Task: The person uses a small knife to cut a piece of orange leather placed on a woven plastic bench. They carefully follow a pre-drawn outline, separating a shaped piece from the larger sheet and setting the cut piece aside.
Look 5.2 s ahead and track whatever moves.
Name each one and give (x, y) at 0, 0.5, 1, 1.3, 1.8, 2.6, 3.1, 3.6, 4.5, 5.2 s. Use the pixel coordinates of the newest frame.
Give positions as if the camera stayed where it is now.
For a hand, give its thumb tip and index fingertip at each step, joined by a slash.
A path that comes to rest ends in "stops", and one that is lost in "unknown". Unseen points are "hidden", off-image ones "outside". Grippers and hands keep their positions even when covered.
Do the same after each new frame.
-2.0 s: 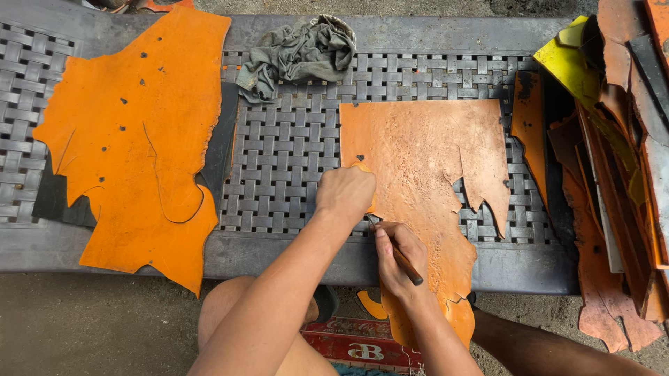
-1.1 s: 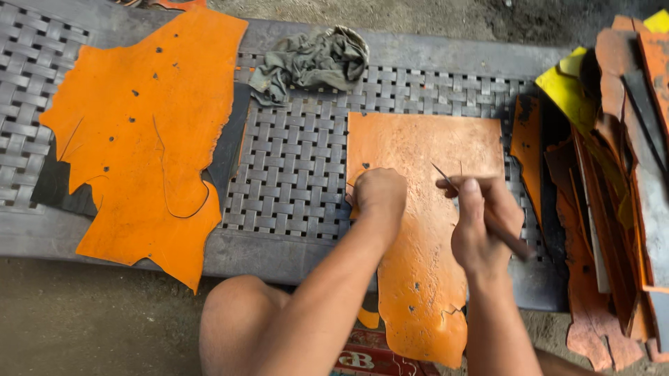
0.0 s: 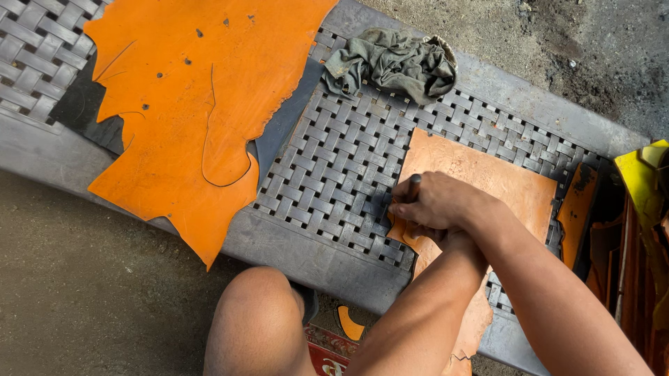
small wooden-handled knife: (412, 190) (511, 210) (451, 268) (453, 270) (454, 268) (463, 306) (444, 270) (443, 272) (449, 269) (449, 269)
small orange template piece: (412, 230) (415, 221) (416, 213) (422, 216) (421, 216) (422, 221) (422, 223) (423, 227) (425, 218) (424, 214)
left hand: (436, 232)/(430, 225) (428, 227)/(422, 219) (416, 220)/(411, 204) (422, 232)/(419, 219) (422, 231)/(417, 216) (412, 213)/(410, 216) (414, 216)/(412, 218) (416, 217)/(413, 219) (419, 230)/(412, 219) (420, 232)/(408, 219)
right hand: (393, 210)/(404, 213) (483, 177)/(479, 174) (431, 248)/(439, 243) (436, 251)/(443, 245) (434, 250)/(444, 234) (457, 273)/(449, 265) (429, 249)/(437, 243) (427, 248)/(434, 242) (430, 248)/(445, 242) (431, 248)/(450, 243)

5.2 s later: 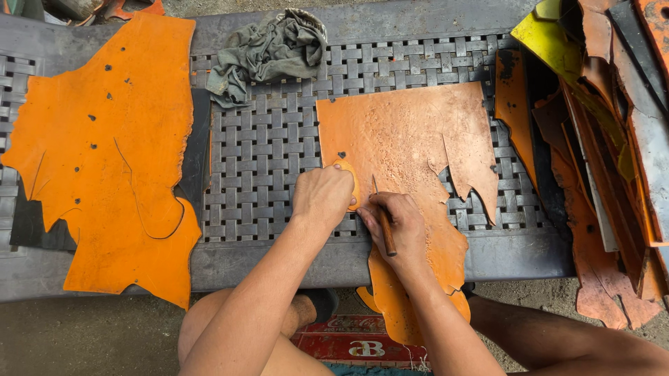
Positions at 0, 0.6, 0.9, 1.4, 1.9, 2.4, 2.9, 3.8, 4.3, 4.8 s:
small wooden-handled knife: (385, 225) (377, 258) (373, 256) (437, 237) (327, 168) (311, 156) (299, 193) (323, 124) (491, 232) (453, 243)
small orange template piece: (348, 183) (340, 185) (336, 186) (329, 188) (339, 191) (347, 193) (349, 188) (353, 179) (344, 202) (328, 223)
left hand: (352, 201)/(335, 195) (356, 177)/(357, 182) (355, 184)/(356, 186) (354, 209)/(350, 194) (376, 196)/(366, 187) (386, 191)/(376, 183) (387, 188)/(377, 179) (385, 186)/(376, 175) (358, 237)/(350, 226) (332, 251)/(314, 238)
right hand: (361, 213)/(375, 201) (361, 231)/(357, 221) (355, 231)/(355, 228) (419, 200)/(412, 195) (312, 194)/(319, 191) (299, 187)/(317, 188) (278, 203)/(292, 189) (329, 127)/(346, 127) (462, 209)/(472, 204) (430, 236)/(443, 220)

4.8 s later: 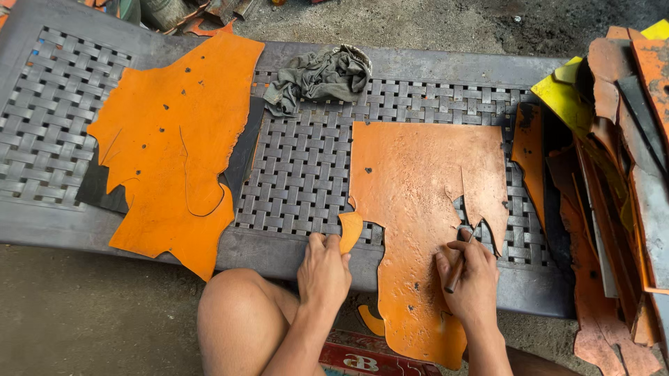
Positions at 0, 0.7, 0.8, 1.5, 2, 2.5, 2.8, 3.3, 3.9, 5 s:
small wooden-handled knife: (459, 265) (463, 262) (460, 261) (413, 237) (408, 229) stops
small orange template piece: (349, 230) (364, 230) (371, 230) (378, 196) (387, 197) stops
left hand: (349, 255)/(334, 241) (337, 215)/(353, 209) (344, 212)/(360, 206) (379, 215)/(375, 190) (378, 208)/(382, 193) (376, 208)/(382, 189) (376, 209)/(379, 187) (376, 209)/(379, 188) (376, 210)/(378, 188) (367, 209)/(380, 190)
right hand: (439, 256)/(452, 244) (446, 251)/(456, 242) (446, 248)/(455, 240) (395, 224)/(409, 212) (390, 221)/(397, 209) (394, 220)/(399, 210) (392, 220)/(398, 213) stops

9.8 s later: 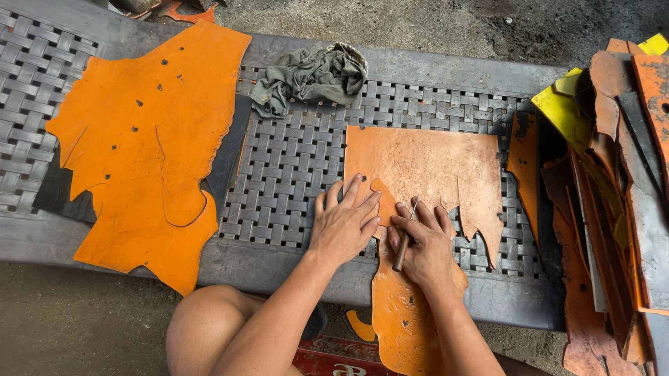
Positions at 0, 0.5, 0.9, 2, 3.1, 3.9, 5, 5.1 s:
small wooden-handled knife: (405, 241) (403, 241) (403, 242) (469, 194) (433, 198) (435, 264) (516, 230) (471, 204)
small orange template piece: (384, 202) (382, 201) (382, 202) (385, 204) (380, 198) (396, 217) (371, 201) (373, 204)
left hand: (377, 220)/(377, 193) (376, 221)/(376, 194) (370, 214)/(375, 193) (383, 205)/(379, 190) (388, 201)/(379, 189) (383, 208)/(384, 210) (395, 211)/(396, 210) (405, 211)/(400, 206)
right hand: (390, 230)/(395, 219) (389, 230)/(394, 220) (389, 230)/(394, 220) (439, 171)/(423, 185) (408, 181)/(401, 194) (422, 247)/(406, 241) (493, 190)/(480, 188) (437, 171)/(434, 169)

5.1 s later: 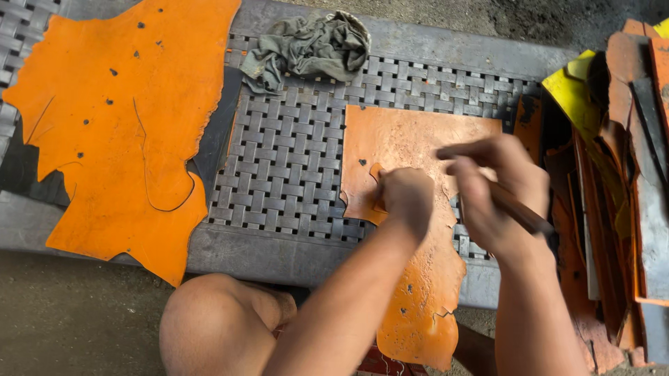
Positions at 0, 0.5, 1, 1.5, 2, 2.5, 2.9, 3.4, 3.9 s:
small wooden-handled knife: (500, 197) (389, 168) (386, 161) (359, 178) (384, 127) (392, 121) (505, 181) (466, 272) (451, 296)
small orange template piece: (377, 188) (385, 202) (383, 200) (386, 206) (384, 192) (387, 190) (384, 190) (372, 234) (376, 266)
pale orange square-cornered leather sheet: (421, 198) (421, 198) (421, 198) (421, 198) (421, 198) (421, 198) (421, 198) (421, 198) (418, 215)
left hand: (411, 196)/(406, 191) (428, 186)/(415, 182) (424, 189)/(412, 186) (425, 188)/(415, 185) (424, 188)/(414, 187) (420, 188)/(412, 187) (404, 215)/(398, 214) (379, 266)/(360, 234) (365, 263)/(366, 259)
right hand: (465, 159)/(461, 157) (372, 194)/(378, 198) (370, 192)/(380, 197) (358, 176)/(363, 174) (361, 143)/(373, 157) (369, 131)/(380, 147) (504, 166)/(494, 171) (450, 256)/(464, 249) (438, 277)/(450, 268)

